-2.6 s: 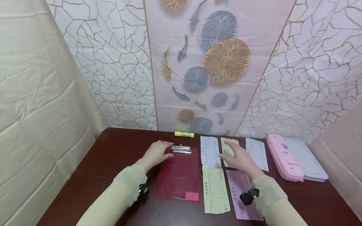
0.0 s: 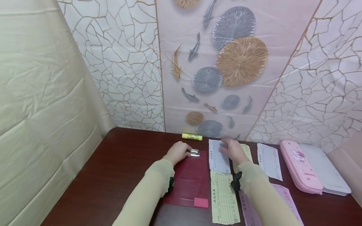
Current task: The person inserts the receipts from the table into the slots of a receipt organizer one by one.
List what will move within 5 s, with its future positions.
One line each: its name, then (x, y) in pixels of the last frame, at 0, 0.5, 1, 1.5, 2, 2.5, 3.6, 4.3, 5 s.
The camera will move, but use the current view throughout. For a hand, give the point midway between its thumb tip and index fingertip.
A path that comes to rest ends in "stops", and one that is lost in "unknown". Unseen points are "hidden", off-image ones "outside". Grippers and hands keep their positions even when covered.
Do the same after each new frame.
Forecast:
white paper receipt: (219, 156) (219, 156) (217, 155) (218, 157) (215, 155) (214, 153) (211, 159) (201, 165) (194, 167)
right hand: (223, 144) (221, 144) (222, 141) (221, 141) (224, 141) (229, 143) (233, 158) (219, 165) (210, 165)

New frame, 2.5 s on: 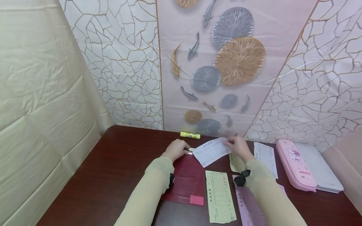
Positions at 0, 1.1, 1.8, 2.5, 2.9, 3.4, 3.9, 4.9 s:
white paper receipt: (212, 151) (209, 157) (199, 163) (192, 165) (190, 163) (189, 162) (190, 163) (190, 160)
right hand: (227, 142) (230, 156) (217, 163) (208, 163) (204, 161) (200, 158) stops

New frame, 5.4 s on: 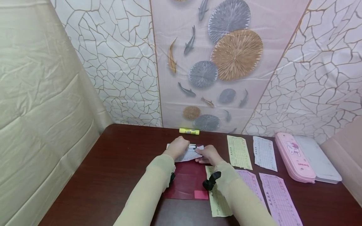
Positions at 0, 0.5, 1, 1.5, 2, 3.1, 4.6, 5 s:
yellow paper receipt: (239, 152) (239, 152) (239, 152) (239, 152) (239, 152) (235, 151) (232, 153) (231, 153)
right hand: (199, 151) (201, 152) (205, 149) (214, 146) (226, 142) (236, 138) (239, 140) (242, 142)

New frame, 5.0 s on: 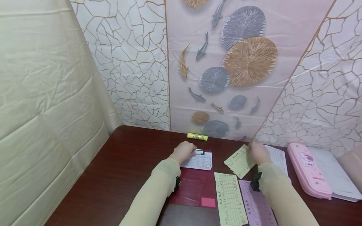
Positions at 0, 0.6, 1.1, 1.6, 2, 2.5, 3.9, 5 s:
yellow paper receipt: (240, 161) (242, 158) (239, 157) (235, 156) (231, 158) (222, 162) (201, 167) (197, 165)
right hand: (251, 150) (256, 152) (256, 152) (252, 154) (247, 158) (239, 161) (218, 165) (211, 161)

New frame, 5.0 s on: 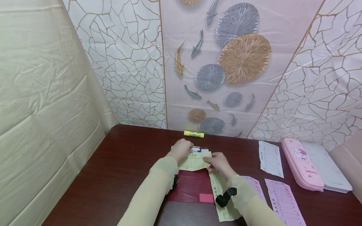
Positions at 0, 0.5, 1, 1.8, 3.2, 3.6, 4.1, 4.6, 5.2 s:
right hand: (208, 158) (206, 158) (206, 157) (205, 158) (206, 155) (206, 157) (207, 159) (213, 156) (228, 157)

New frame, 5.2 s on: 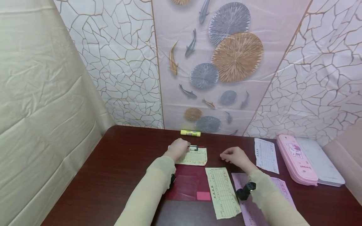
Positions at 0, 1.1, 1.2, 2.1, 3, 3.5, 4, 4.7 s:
white paper receipt: (266, 156) (266, 156) (266, 156) hidden (260, 158) (255, 157) (253, 156) (247, 154)
right hand: (224, 155) (260, 148) (261, 147) unknown

